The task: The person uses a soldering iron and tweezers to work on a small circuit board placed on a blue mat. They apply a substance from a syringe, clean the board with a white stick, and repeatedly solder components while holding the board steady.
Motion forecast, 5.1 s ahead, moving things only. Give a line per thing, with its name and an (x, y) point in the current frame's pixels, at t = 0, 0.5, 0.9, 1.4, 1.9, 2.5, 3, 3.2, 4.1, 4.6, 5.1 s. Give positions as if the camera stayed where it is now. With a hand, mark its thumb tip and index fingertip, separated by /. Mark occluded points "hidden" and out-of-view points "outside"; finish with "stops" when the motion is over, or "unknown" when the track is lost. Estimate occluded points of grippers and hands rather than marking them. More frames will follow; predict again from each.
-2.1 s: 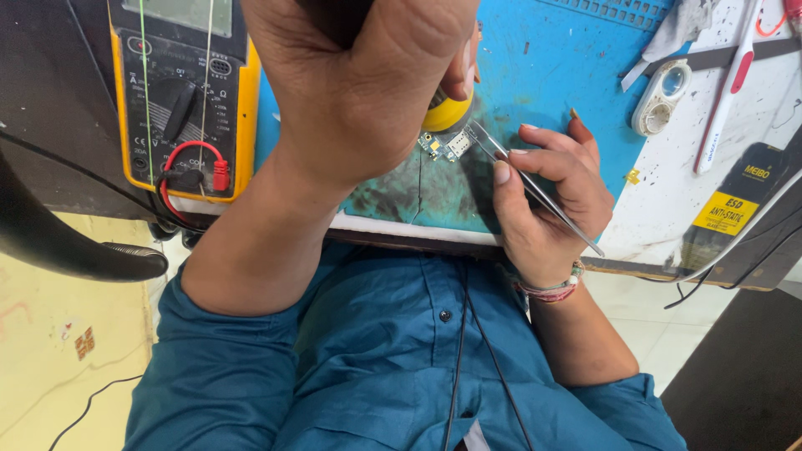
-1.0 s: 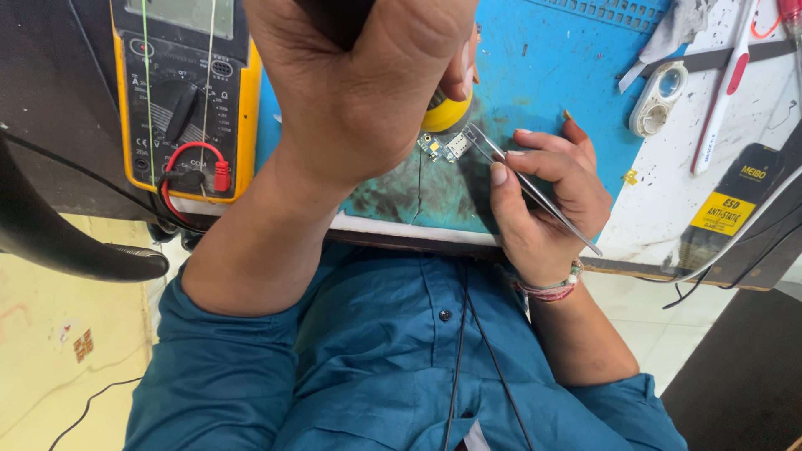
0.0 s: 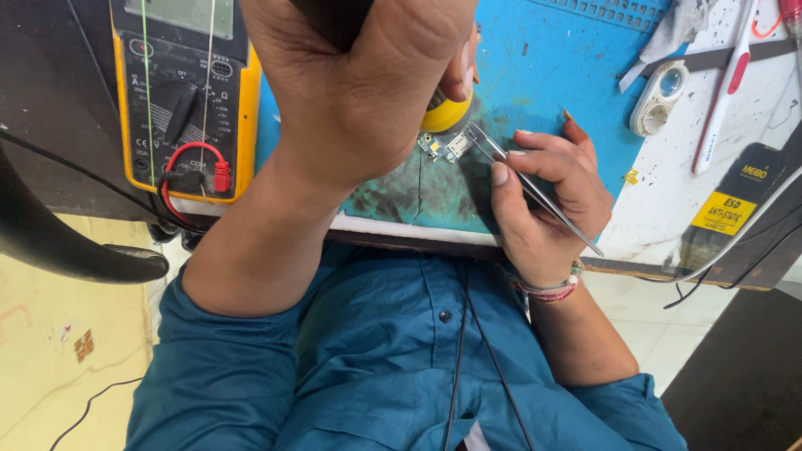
black and yellow hot air gun: (445, 111) (445, 111) (446, 113) (446, 112) (443, 112) (444, 113) (443, 111) (444, 111) (399, 90) (384, 82) (356, 86)
metal tweezers: (535, 190) (535, 190) (535, 190) (535, 189) (535, 189) (537, 190) (537, 190) (537, 190) (539, 191) (543, 191) (583, 173)
left hand: outside/(448, 53) outside/(448, 55) outside/(449, 58) outside/(446, 56) outside/(441, 62) outside/(441, 61) outside/(443, 62) outside/(443, 65) outside/(384, 43) outside/(351, 21) outside/(319, 16)
right hand: (502, 165)/(514, 160) (501, 163)/(515, 159) (502, 164)/(515, 160) (500, 163)/(515, 159) (502, 164)/(515, 161) (503, 164)/(516, 159) (503, 164)/(515, 159) (503, 164)/(516, 160) (504, 165)/(518, 162) (511, 163)/(527, 159) (555, 157)/(573, 143)

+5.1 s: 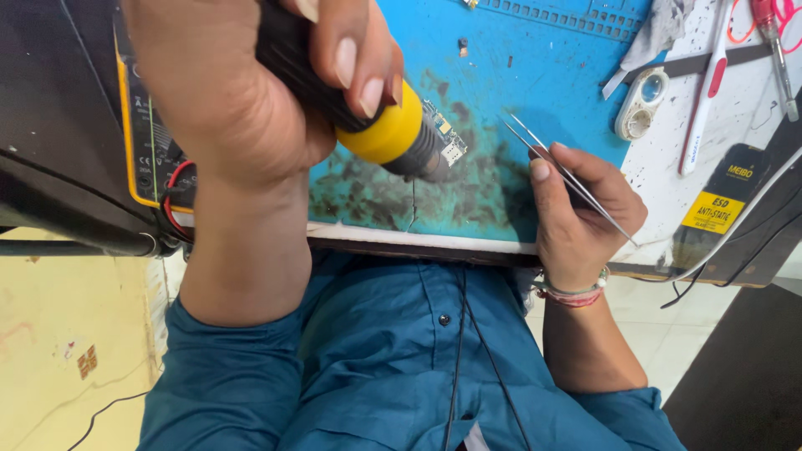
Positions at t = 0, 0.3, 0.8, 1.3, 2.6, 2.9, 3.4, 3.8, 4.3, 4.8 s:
black and yellow hot air gun: (345, 100) (352, 106) (350, 108) (351, 108) (391, 93) (396, 95) (374, 91) (369, 89) (368, 90) (256, 48)
metal tweezers: (570, 179) (572, 181) (569, 186) (564, 184) (525, 197) (525, 198) (538, 194) (534, 189) (537, 187) (504, 146)
left hand: outside/(312, 42) outside/(317, 39) outside/(322, 49) outside/(323, 42) outside/(385, 45) outside/(396, 49) outside/(341, 28) outside/(334, 36) outside/(327, 33) (89, 24)/(179, 29)
right hand: (543, 165)/(559, 151) (545, 165)/(559, 150) (539, 164)/(549, 154) (535, 163)/(544, 153) (493, 171)/(502, 166) (494, 172)/(504, 168) (508, 169)/(518, 163) (505, 165)/(515, 160) (509, 165)/(519, 159) (455, 173)/(477, 139)

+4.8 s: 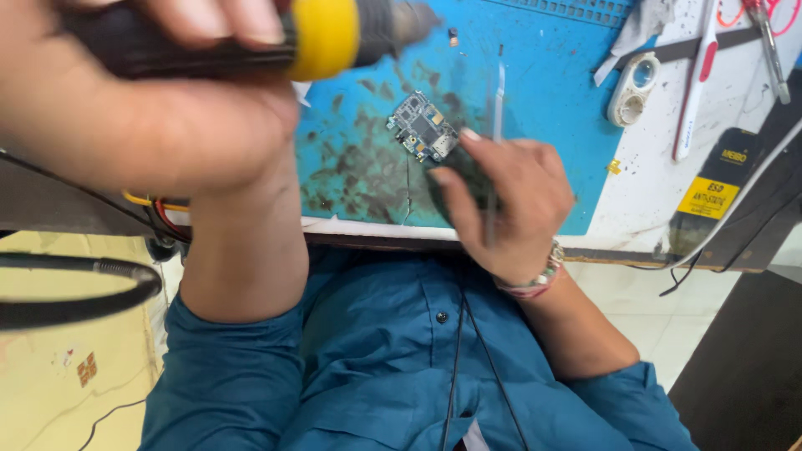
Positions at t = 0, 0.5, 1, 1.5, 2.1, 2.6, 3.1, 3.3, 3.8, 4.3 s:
black and yellow hot air gun: (244, 48) (181, 34) (195, 34) (258, 52) (320, 82) (329, 89) (327, 93) (334, 96) (384, 117) (392, 117)
metal tweezers: (496, 144) (435, 177) (453, 161) (574, 172) (547, 172) (544, 171) (542, 173) (527, 177) (502, 177) (502, 177)
small circuit board: (422, 129) (410, 148) (419, 134) (421, 146) stops
left hand: (72, 25)/(165, 29) outside/(29, 29) outside/(45, 10) (105, 28)/(186, 23) outside/(282, 2) (261, 29)/(296, 2) (245, 28)/(295, 14) outside/(320, 41) (382, 11)/(390, 71) (394, 17)/(397, 68)
right hand: (448, 171)/(469, 137) (416, 183)/(406, 151) (432, 166)/(434, 140) (537, 144)/(542, 133) (510, 158)/(521, 142) (505, 156)/(518, 140) (505, 158)/(518, 142) (489, 164)/(500, 148) (464, 162)/(472, 150) (463, 163)/(471, 150)

